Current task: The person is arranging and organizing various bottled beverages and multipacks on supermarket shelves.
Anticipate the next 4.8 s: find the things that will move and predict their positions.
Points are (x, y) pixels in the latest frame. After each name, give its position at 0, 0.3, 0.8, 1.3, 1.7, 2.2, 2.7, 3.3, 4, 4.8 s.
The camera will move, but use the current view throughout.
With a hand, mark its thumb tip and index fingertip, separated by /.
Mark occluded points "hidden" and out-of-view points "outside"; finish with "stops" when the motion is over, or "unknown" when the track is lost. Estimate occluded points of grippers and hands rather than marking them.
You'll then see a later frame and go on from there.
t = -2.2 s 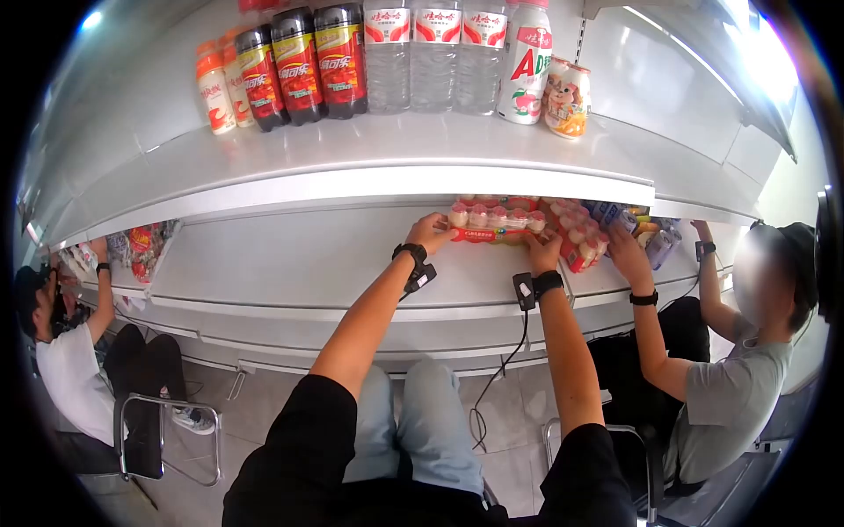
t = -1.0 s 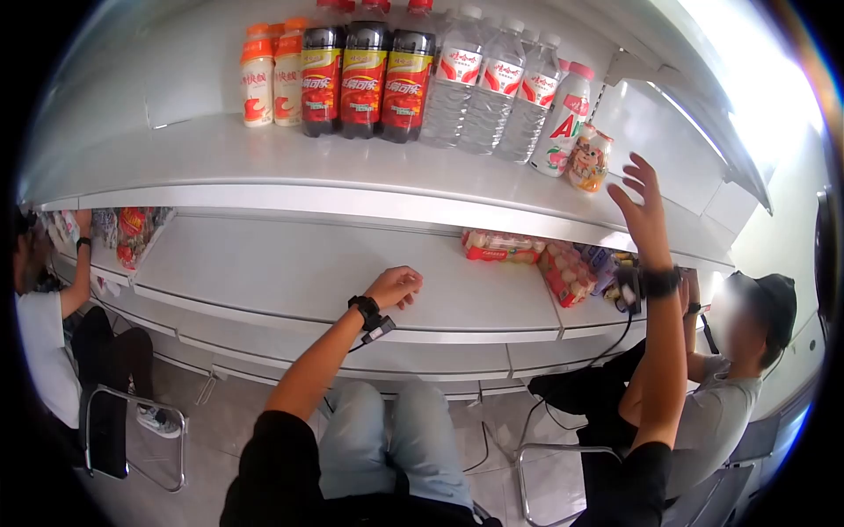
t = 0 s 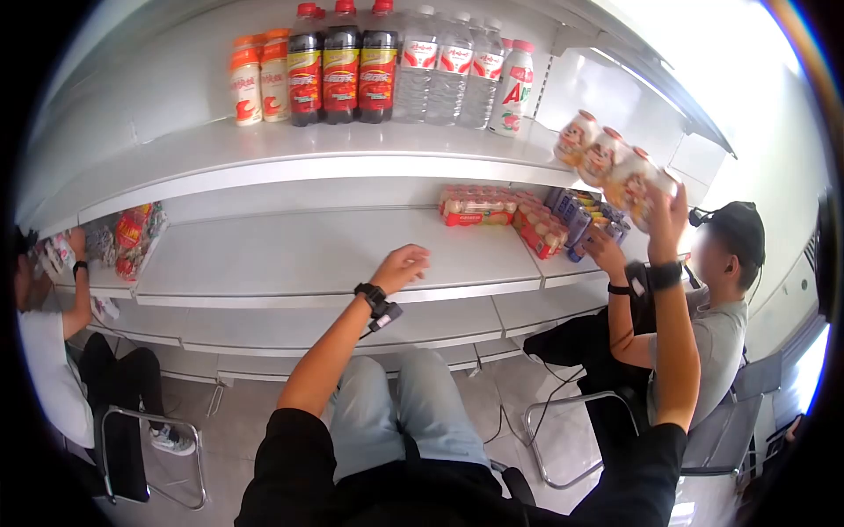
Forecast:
four-pack of cartoon drink bottles: (616, 169) (597, 248) (473, 309) (507, 348) (509, 339) (462, 324) (473, 262) (481, 235) (486, 218) (478, 226)
left hand: (425, 262)/(428, 256) (503, 255)/(505, 219) (445, 349)/(440, 294) (475, 419)/(491, 404) (431, 350)/(435, 319) (415, 327)/(411, 305) (437, 264)/(431, 240) (446, 248)/(436, 233) (447, 235)/(438, 223) (453, 249)/(441, 230)
right hand: (652, 188)/(658, 176) (665, 276)/(665, 247) (500, 308)/(479, 301) (474, 324)/(455, 331) (496, 327)/(472, 326) (508, 308)/(506, 300) (508, 256)/(515, 247) (506, 249)/(513, 245) (505, 242)/(513, 231) (503, 241)/(517, 225)

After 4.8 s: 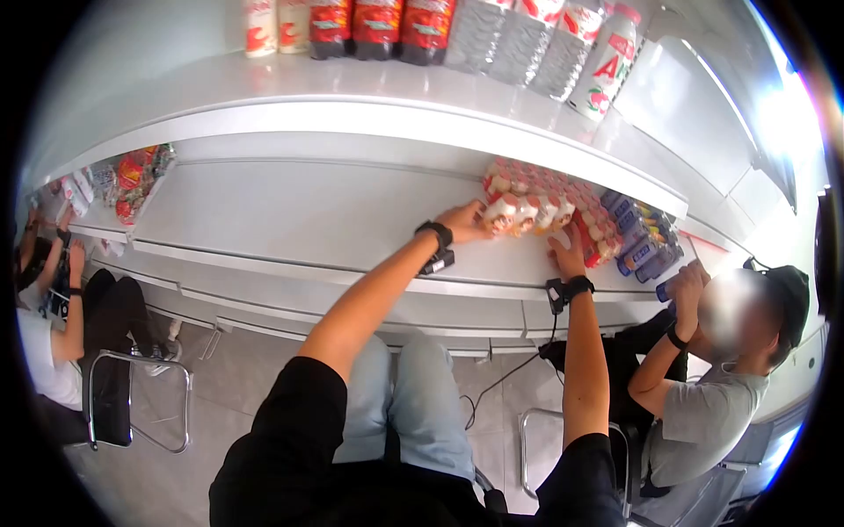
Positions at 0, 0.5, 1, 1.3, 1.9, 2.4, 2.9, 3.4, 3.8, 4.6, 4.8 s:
four-pack of cartoon drink bottles: (527, 215) (514, 219) (430, 190) (438, 175) stops
left hand: (493, 238)/(483, 210) (483, 247)/(469, 213) (383, 206)/(370, 184) (397, 180)/(385, 172) (399, 171)/(388, 162) (370, 177)/(365, 171) (378, 186)/(366, 168) (372, 195)/(376, 186) (382, 222)/(385, 209) (444, 407)/(452, 364) (450, 402)/(441, 360)
right hand: (551, 239)/(571, 222) (538, 250)/(553, 225) (458, 231)/(470, 201) (467, 208)/(475, 188) (466, 207)/(466, 189) (382, 270)/(396, 213) (351, 319)/(368, 263) (347, 355)/(363, 301) (386, 355)/(400, 311) (486, 289)/(483, 279) (497, 287)/(495, 279)

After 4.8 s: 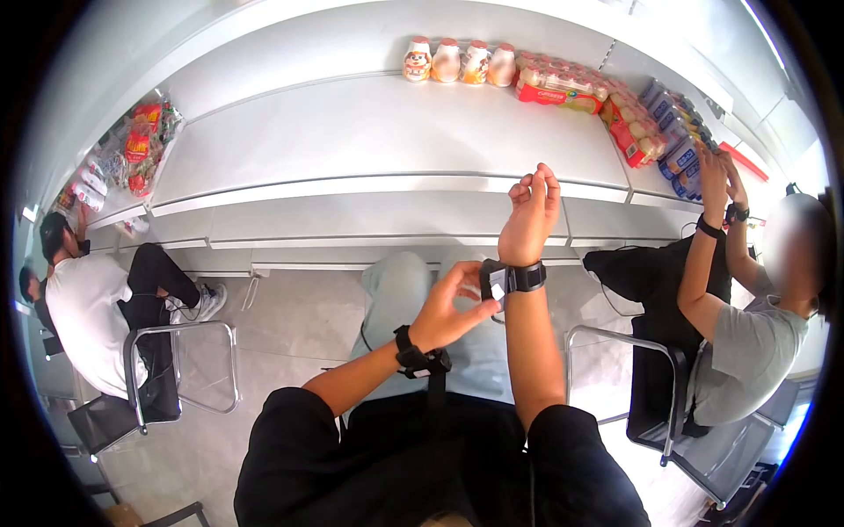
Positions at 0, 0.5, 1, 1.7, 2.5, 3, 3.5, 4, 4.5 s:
left hand: (498, 310)/(484, 260) (486, 285)/(482, 268) (487, 291)/(482, 270) (488, 304)/(491, 275) unknown
right hand: (540, 174)/(537, 167) (492, 167)/(490, 159) (505, 162)/(497, 153) (512, 178)/(505, 170) unknown

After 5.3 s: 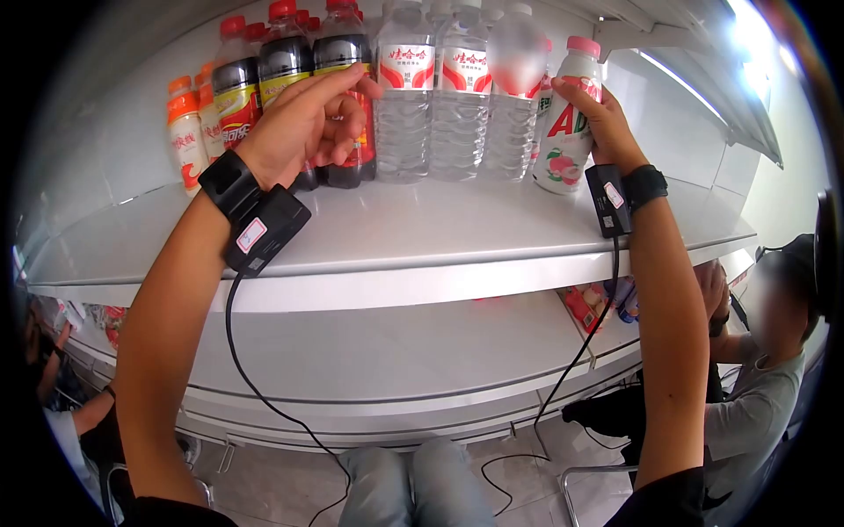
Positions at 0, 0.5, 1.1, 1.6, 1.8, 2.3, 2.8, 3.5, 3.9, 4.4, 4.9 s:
white AD milk bottle with pink cap: (568, 120) (609, 121) (443, 504) (361, 358) (343, 336) (330, 305) (314, 297) (324, 280) (327, 281) (319, 286) (319, 286)
left hand: (355, 65)/(376, 100) (403, 78)/(419, 80) (449, 522)/(445, 463) (354, 386)/(347, 343) (332, 365)/(325, 326) (326, 333)/(318, 303) (327, 325)/(328, 305) (334, 307)/(322, 290) (339, 296)/(324, 281) (341, 314)/(323, 294) (429, 386)/(457, 340)
right hand: (560, 82)/(558, 82) (608, 57)/(593, 61) outside/(434, 457) (372, 377)/(376, 338) (347, 369)/(352, 343) (337, 330)/(342, 311) (336, 322)/(344, 307) (341, 316)/(352, 297) (335, 316)/(350, 292) (349, 348)/(347, 325) (726, 199)/(669, 139)

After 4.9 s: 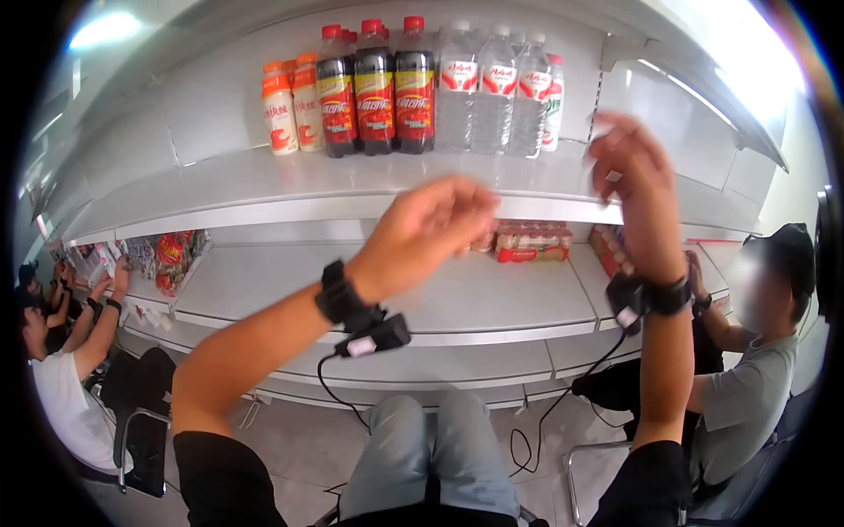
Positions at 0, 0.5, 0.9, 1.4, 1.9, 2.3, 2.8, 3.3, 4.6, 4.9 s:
white AD milk bottle with pink cap: (553, 105) (553, 105) (553, 105) (556, 98) (580, 98) (616, 132) (370, 337) (348, 259) (355, 237) (352, 232)
left hand: (480, 220)/(493, 207) (619, 76)/(587, 74) (603, 110)/(567, 78) (603, 112)/(571, 77) (617, 133)/(592, 95) (599, 163)/(588, 136) (396, 372)/(396, 335) (352, 282)/(346, 259) (359, 247)/(351, 240) (360, 269)/(350, 252)
right hand: (614, 139)/(593, 118) (600, 83)/(588, 82) (580, 110)/(570, 104) (581, 118)/(572, 109) (579, 132)/(577, 118) (637, 149)/(611, 136) (409, 347)/(405, 316) (367, 284)/(375, 264) (372, 260)/(373, 255) (382, 276)/(383, 271)

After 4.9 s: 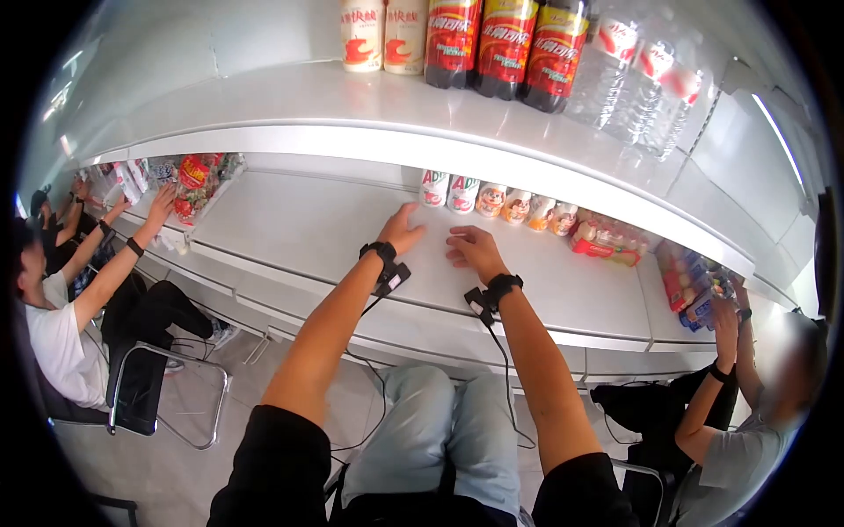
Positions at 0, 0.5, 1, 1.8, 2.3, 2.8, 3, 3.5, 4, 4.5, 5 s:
white AD milk bottle with pink cap: hidden hidden hidden hidden hidden hidden hidden hidden hidden (684, 98) (757, 159)
right hand: (452, 242)/(451, 234) (534, 280)/(530, 271) (534, 287)/(532, 278) (533, 285)/(532, 277) (532, 288)/(530, 280) (599, 324)/(591, 311) (807, 245)/(789, 215) (724, 78)/(710, 71) (665, 96)/(665, 88) (670, 107)/(674, 105) (760, 179)/(766, 151)

